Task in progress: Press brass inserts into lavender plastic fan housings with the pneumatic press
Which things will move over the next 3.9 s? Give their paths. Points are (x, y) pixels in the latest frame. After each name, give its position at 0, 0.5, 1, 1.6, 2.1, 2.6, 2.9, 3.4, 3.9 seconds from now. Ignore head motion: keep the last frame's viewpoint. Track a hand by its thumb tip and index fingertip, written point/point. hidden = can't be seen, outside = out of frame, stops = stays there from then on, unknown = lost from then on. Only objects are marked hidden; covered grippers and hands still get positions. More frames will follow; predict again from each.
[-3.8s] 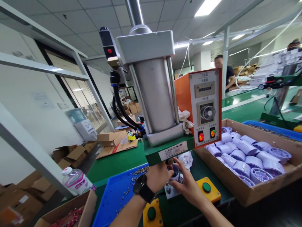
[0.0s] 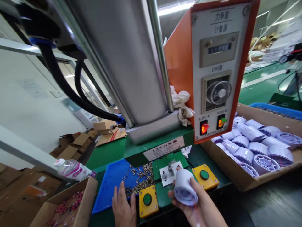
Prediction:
lavender plastic fan housing: (185, 187) (188, 182) (178, 186) (179, 193) outside hidden hidden hidden hidden
right hand: (188, 182)/(180, 172) (193, 168)/(181, 176) (183, 177)/(176, 178) (174, 196)/(179, 174) outside/(169, 218) (185, 201)/(185, 199) outside/(194, 224) (218, 146)/(219, 141) unknown

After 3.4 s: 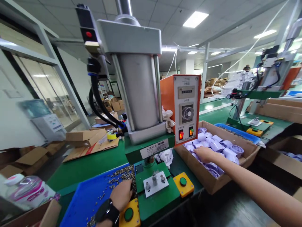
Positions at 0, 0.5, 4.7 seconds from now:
left hand: (130, 193)/(133, 188) (132, 194)/(134, 195) outside

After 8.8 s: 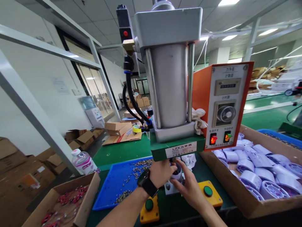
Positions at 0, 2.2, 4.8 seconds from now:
lavender plastic fan housing: (176, 173) (181, 179) hidden
left hand: (174, 166)/(174, 167) (153, 192)/(153, 191) (152, 181)/(154, 182)
right hand: (174, 178)/(175, 160) (209, 190)/(208, 182) (255, 165)/(228, 157)

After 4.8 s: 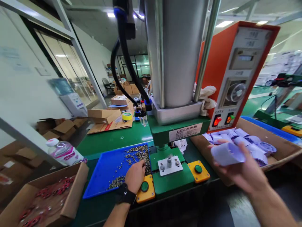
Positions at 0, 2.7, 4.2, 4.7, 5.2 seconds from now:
lavender plastic fan housing: (227, 154) (168, 158) (166, 151) (168, 155) (169, 159)
left hand: (144, 167)/(146, 168) (147, 175)/(147, 175) unknown
right hand: (242, 144)/(217, 139) (170, 164)/(176, 142) (164, 162)/(168, 140) unknown

